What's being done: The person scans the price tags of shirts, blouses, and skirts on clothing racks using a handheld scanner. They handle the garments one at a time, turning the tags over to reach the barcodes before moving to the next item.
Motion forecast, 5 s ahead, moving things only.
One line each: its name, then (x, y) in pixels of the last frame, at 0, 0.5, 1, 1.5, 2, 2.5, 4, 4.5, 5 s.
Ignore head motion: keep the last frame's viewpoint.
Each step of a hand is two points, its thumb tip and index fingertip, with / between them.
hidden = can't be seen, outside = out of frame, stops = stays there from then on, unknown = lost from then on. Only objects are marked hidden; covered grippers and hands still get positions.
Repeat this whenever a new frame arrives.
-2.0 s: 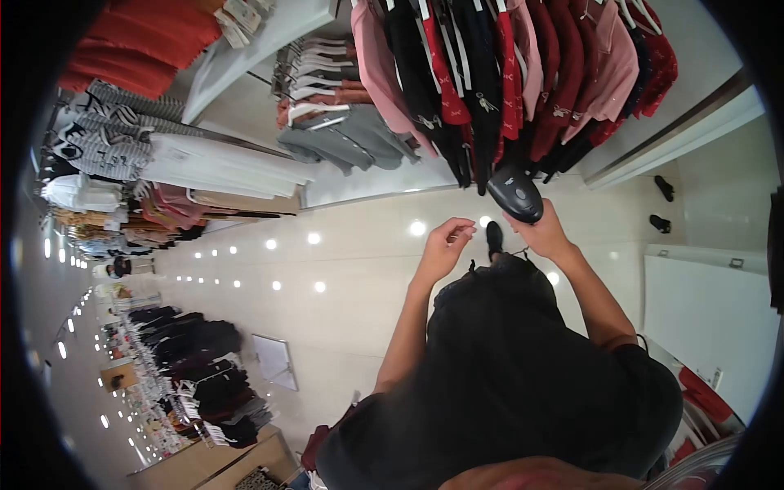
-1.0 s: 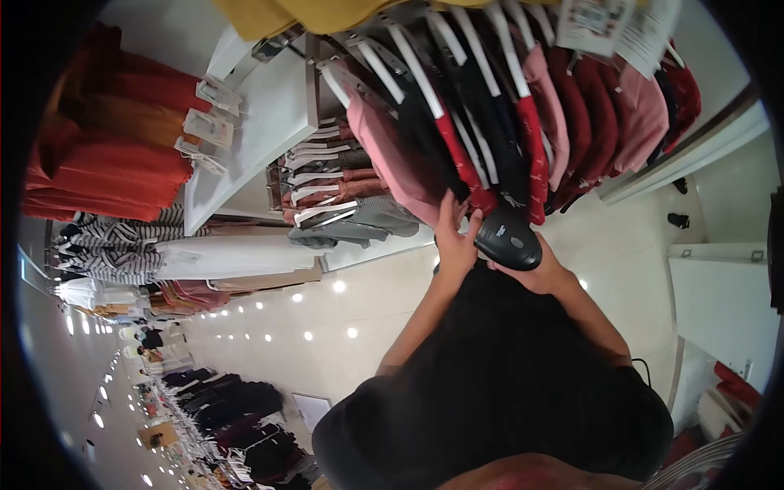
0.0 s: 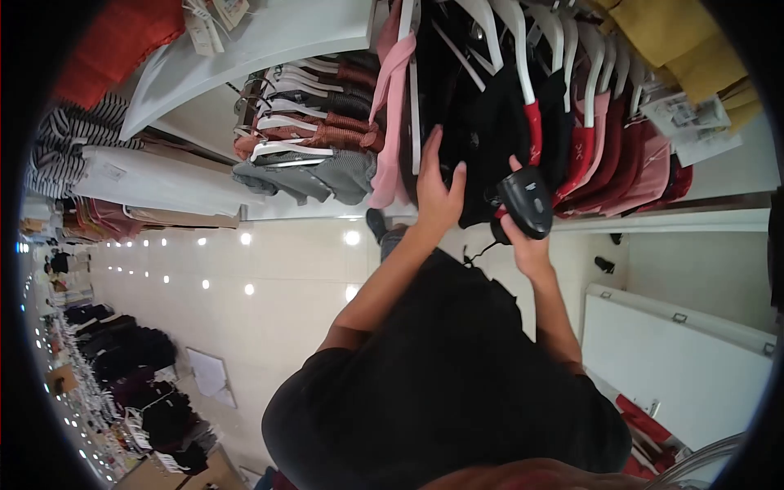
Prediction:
black handheld barcode scanner: (526, 203) (528, 195) (477, 174) (508, 151) (492, 160) (492, 156) (484, 155) (494, 187) (514, 251)
pink collared shirt: (391, 122) (412, 110) (409, 118) (407, 123) (386, 107) (388, 114) (388, 105) (416, 109) (421, 117)
black collared shirt: (490, 135) (488, 127) (482, 118) (482, 116) (484, 106) (498, 108) (487, 129) stops
white price tag: hidden hidden hidden hidden (435, 99) (456, 121) (454, 126) hidden hidden
left hand: (460, 165)/(441, 131) (450, 104)/(441, 92) (463, 114)/(447, 92) (445, 112)/(444, 100) (431, 101)/(436, 112) (450, 120)/(446, 120) (443, 122)/(457, 132) (464, 227)/(465, 217) (460, 197)/(429, 158)
right hand: (496, 219)/(508, 181) (503, 207)/(500, 195) (446, 196)/(448, 150) (475, 170)/(484, 127) (468, 172)/(466, 144) (471, 174)/(470, 137) (472, 171)/(478, 132) (477, 204)/(484, 168) (492, 272)/(492, 249)

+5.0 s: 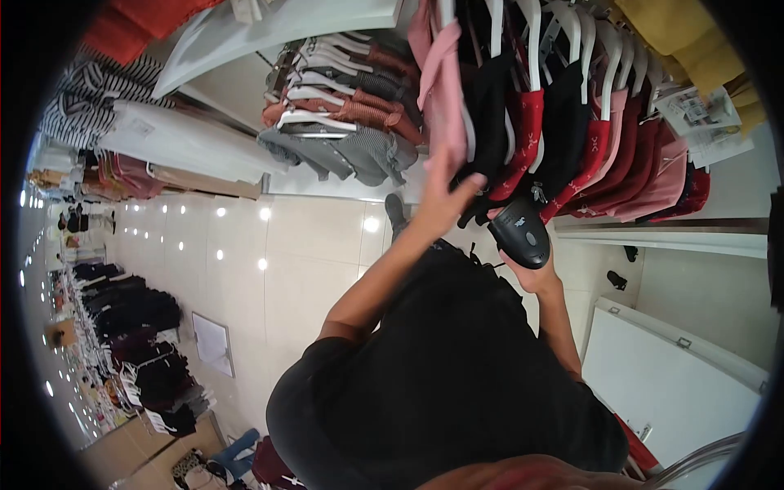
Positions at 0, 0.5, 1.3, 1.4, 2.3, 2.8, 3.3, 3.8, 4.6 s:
black handheld barcode scanner: (521, 234) (519, 241) (463, 235) (461, 241) (407, 178) (496, 228) (571, 241) (572, 210) (602, 207)
pink collared shirt: (442, 98) (462, 114) (447, 111) (439, 109) (428, 85) stops
white price tag: hidden hidden (441, 65) (429, 70) (420, 82) hidden hidden hidden hidden
red patterned shirt: (590, 157) (590, 157) (590, 157) (590, 157) (590, 157) (590, 157) (590, 157) (590, 157) (602, 141)
left hand: (473, 175)/(446, 136) (497, 199)/(484, 158) (440, 76)/(439, 62) (421, 69)/(435, 74) (392, 100)/(412, 111) (436, 215)/(442, 224) (537, 186)/(536, 153) (543, 172)/(549, 170) (534, 212)/(530, 213)
right hand: (497, 253)/(499, 229) (493, 258)/(499, 234) (429, 242)/(448, 220) (427, 247)/(446, 226) (384, 193)/(391, 179) (467, 235)/(474, 215) (549, 245)/(557, 222) (549, 232)/(559, 194) (578, 210)/(587, 182)

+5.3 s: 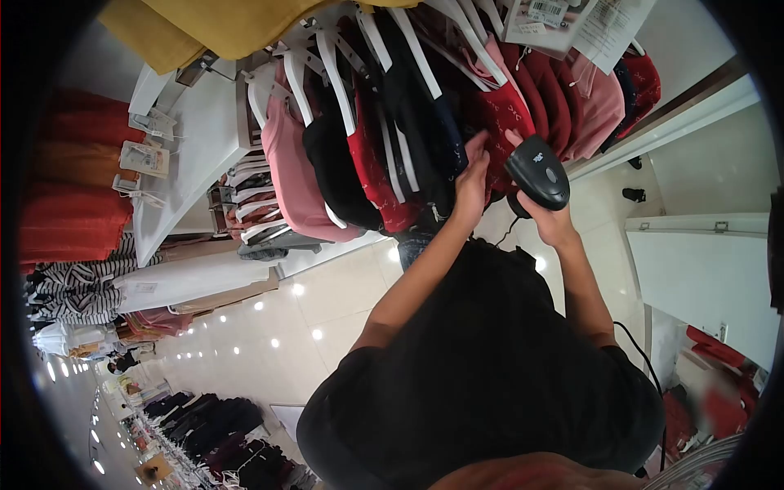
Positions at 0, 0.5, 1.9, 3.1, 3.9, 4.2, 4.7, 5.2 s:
black handheld barcode scanner: (538, 174) (517, 171) (521, 202) (558, 176) (524, 148) (549, 139) stops
red patterned shirt: (502, 122) (508, 119) (434, 145) stops
pink shirt: (508, 76) (508, 76) (508, 76) (472, 118) (480, 106) (454, 101) (446, 96) (436, 89)
maroon shirt: (532, 98) (532, 98) (532, 98) (520, 115) (509, 89) (520, 95) (523, 92) (524, 89)
left hand: (482, 152)/(481, 132) (455, 112)/(448, 101) (474, 181)/(480, 185) (492, 180)/(461, 142) (506, 165)/(505, 138) (480, 159)/(461, 128) (465, 79)/(445, 55) (488, 78)/(470, 53)
right hand: (516, 195)/(516, 157) (503, 193)/(506, 155) (505, 232)/(509, 195) (536, 194)/(540, 165) (504, 176)/(502, 155) (527, 160)/(526, 145) stops

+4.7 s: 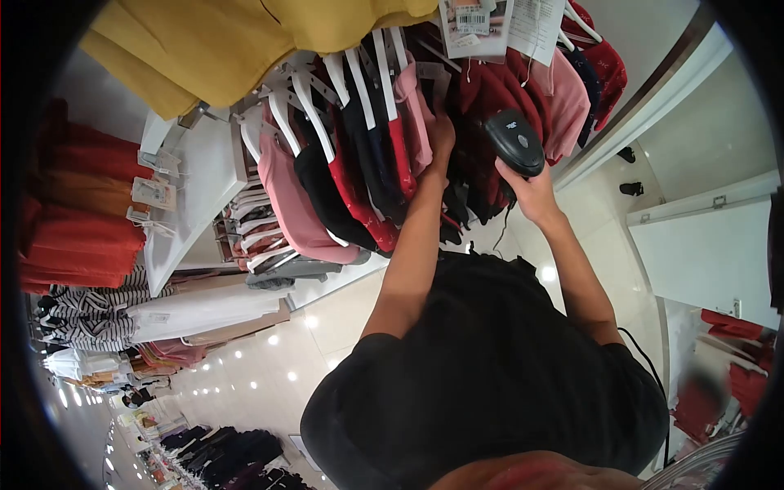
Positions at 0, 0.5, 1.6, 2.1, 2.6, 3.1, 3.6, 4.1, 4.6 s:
black handheld barcode scanner: (514, 143) (510, 141) (499, 178) (497, 222) (421, 267) (207, 341) (236, 346) (182, 323) (187, 361)
pink shirt: (415, 116) (405, 111) (459, 129) (459, 129) (459, 129) hidden hidden hidden hidden
maroon shirt: (483, 100) (483, 98) (479, 120) (479, 120) (479, 120) hidden hidden hidden hidden
left hand: (437, 98)/(415, 79) (458, 94)/(438, 73) (472, 160)/(471, 144) (435, 227)/(436, 218) (415, 310)/(416, 300) (308, 391)/(319, 383) (268, 377)/(273, 371) (219, 366)/(223, 361) (212, 381)/(214, 377)
right hand: (496, 164)/(497, 148) (496, 162)/(497, 144) (491, 205)/(492, 174) (487, 245)/(483, 237) (420, 295)/(414, 283) (222, 355)/(223, 347) (245, 359)/(244, 354) (186, 333)/(187, 331) (192, 369)/(194, 368)

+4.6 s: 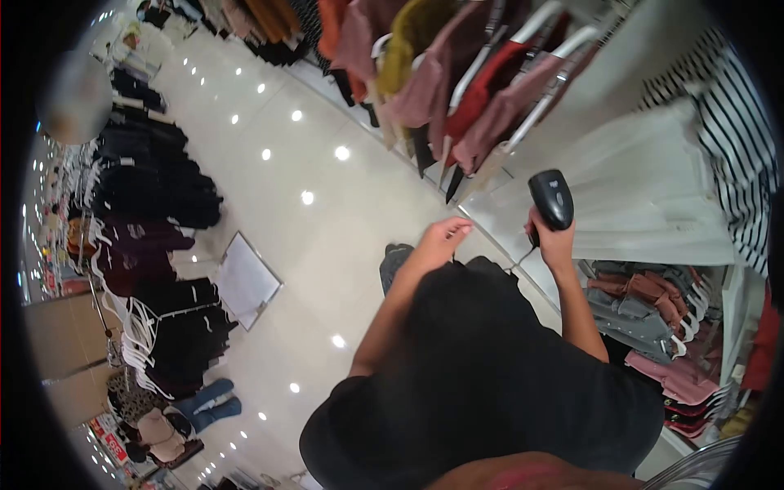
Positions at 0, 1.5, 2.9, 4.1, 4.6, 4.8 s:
black handheld barcode scanner: (551, 200) (289, 37) (221, 4) outside outside outside
left hand: (468, 229)/(471, 227) (276, 59)/(283, 60) (206, 34)/(210, 36) (194, 7)/(197, 7) (195, 13)/(198, 14) (194, 15)/(198, 15)
right hand: (530, 212)/(530, 213) (279, 47)/(282, 48) (215, 11)/(216, 10) outside outside outside

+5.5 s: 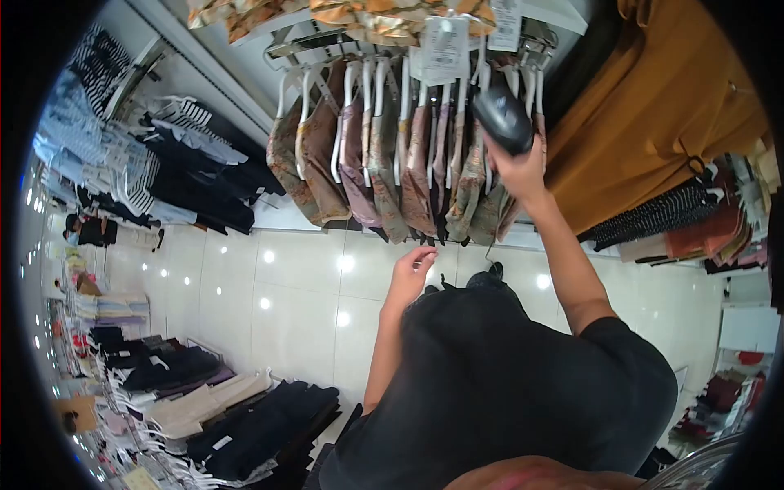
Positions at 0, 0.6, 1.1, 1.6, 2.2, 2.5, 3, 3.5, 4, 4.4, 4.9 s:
black handheld barcode scanner: (502, 119) (521, 188) (531, 222) (586, 258) (651, 294) (669, 319) (697, 318) (719, 299) (719, 296) (728, 284) (730, 243)
left hand: (433, 256)/(435, 250) (447, 254)/(448, 250) (471, 222)/(473, 204) (468, 224)/(462, 209) (624, 271)/(624, 265) (662, 263)/(660, 262) (682, 246)/(684, 249) (713, 261)/(712, 261) (719, 243)/(719, 244) (722, 239)/(722, 231) (709, 214)/(706, 204)
right hand: (484, 139)/(486, 126) (505, 202)/(506, 202) (515, 235)/(518, 234) (573, 266)/(576, 263) (643, 300)/(643, 299) (663, 320)/(661, 321) (694, 312)/(691, 313) (717, 293)/(714, 295) (717, 293)/(715, 293) (726, 285)/(725, 282) (727, 247)/(727, 238)

